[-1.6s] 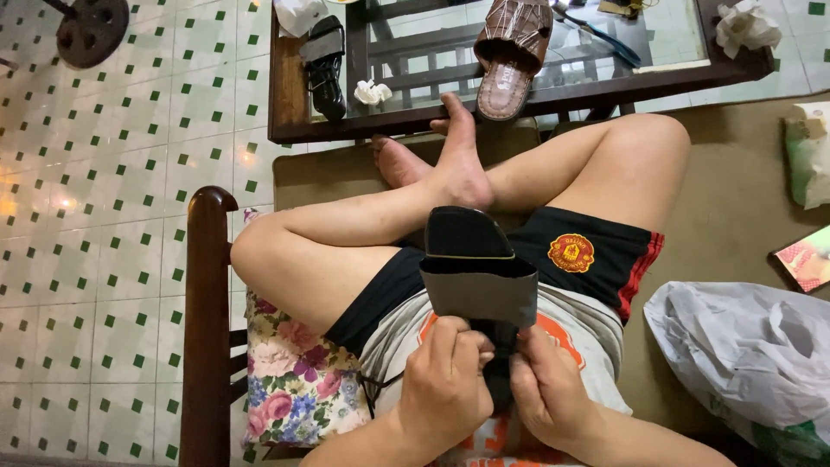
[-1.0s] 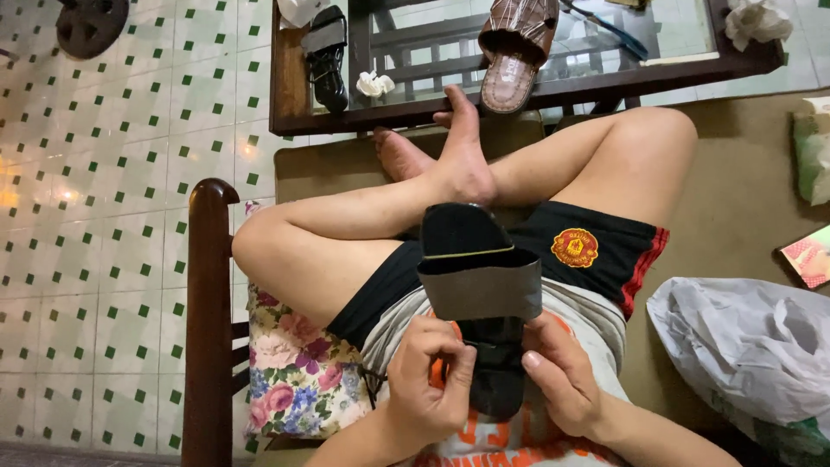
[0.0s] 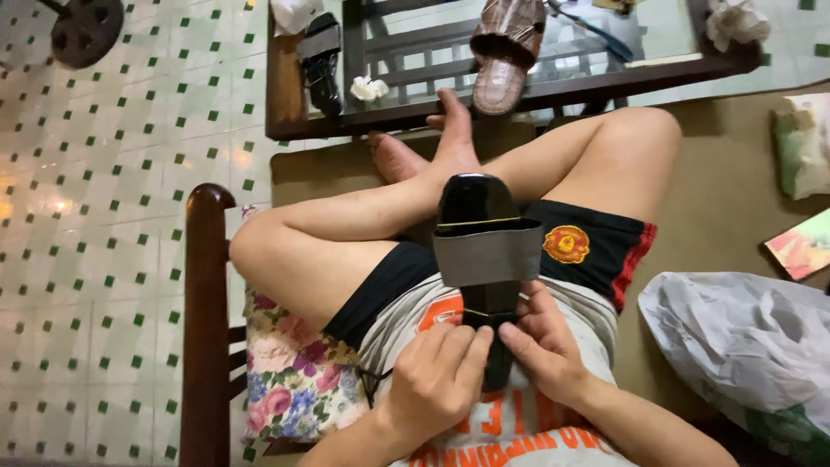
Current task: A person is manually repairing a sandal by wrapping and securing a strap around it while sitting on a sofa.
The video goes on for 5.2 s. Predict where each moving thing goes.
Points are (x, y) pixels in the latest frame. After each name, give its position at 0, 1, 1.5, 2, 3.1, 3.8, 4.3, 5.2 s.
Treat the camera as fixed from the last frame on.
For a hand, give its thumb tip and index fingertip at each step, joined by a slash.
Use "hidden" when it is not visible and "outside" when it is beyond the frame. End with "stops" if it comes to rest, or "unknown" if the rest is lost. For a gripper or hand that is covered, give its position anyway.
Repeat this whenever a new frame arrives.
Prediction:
black sandal with wide grey strap: (488, 272) (500, 272) (496, 277) (498, 270) (505, 271) (490, 278) stops
thin black cord: (372, 377) hidden hidden (386, 355) (370, 371) (501, 322) (494, 318) hidden
left hand: (481, 346)/(487, 331) (491, 326)/(509, 311) (483, 318)/(493, 317) (485, 314)/(498, 303) (488, 330)/(492, 322) (485, 321)/(502, 316) (478, 323)/(472, 317) (441, 273)/(426, 282)
right hand: (504, 330)/(502, 283) (514, 327)/(516, 285) (515, 333)/(522, 298) (508, 324)/(514, 282) (510, 315)/(521, 286) (501, 322)/(511, 290) (495, 324)/(506, 291) (503, 311)/(502, 283)

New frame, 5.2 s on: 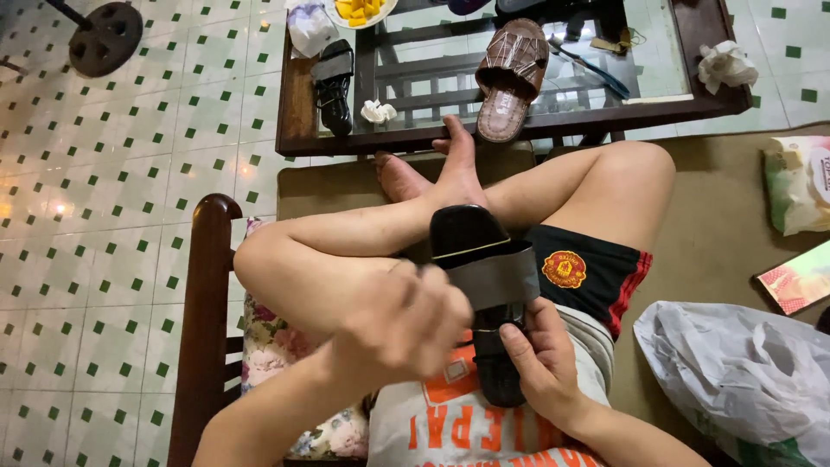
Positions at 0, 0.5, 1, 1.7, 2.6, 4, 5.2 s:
black sandal with wide grey strap: (490, 296) (510, 281) (526, 281) (508, 293) (502, 293) (506, 290) (500, 297)
right hand: (508, 330)/(508, 302) (525, 304)/(525, 276) (555, 310)/(543, 279) (567, 322)/(531, 293) (504, 338)/(524, 304) (507, 338)/(525, 298) (508, 337)/(525, 305)

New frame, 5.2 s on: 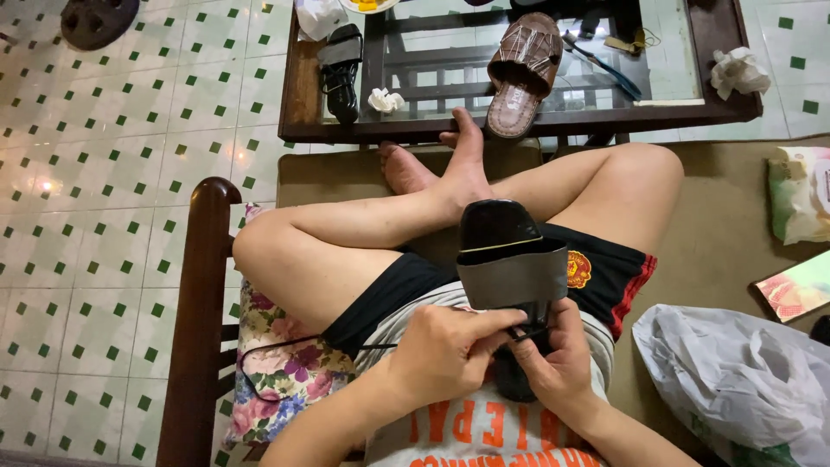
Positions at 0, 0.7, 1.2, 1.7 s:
thin black cord: (311, 339) (300, 342) (291, 364) (288, 360)
left hand: (497, 337)/(520, 317) (490, 323)/(481, 347) (447, 303)/(461, 301) (482, 325)/(472, 336)

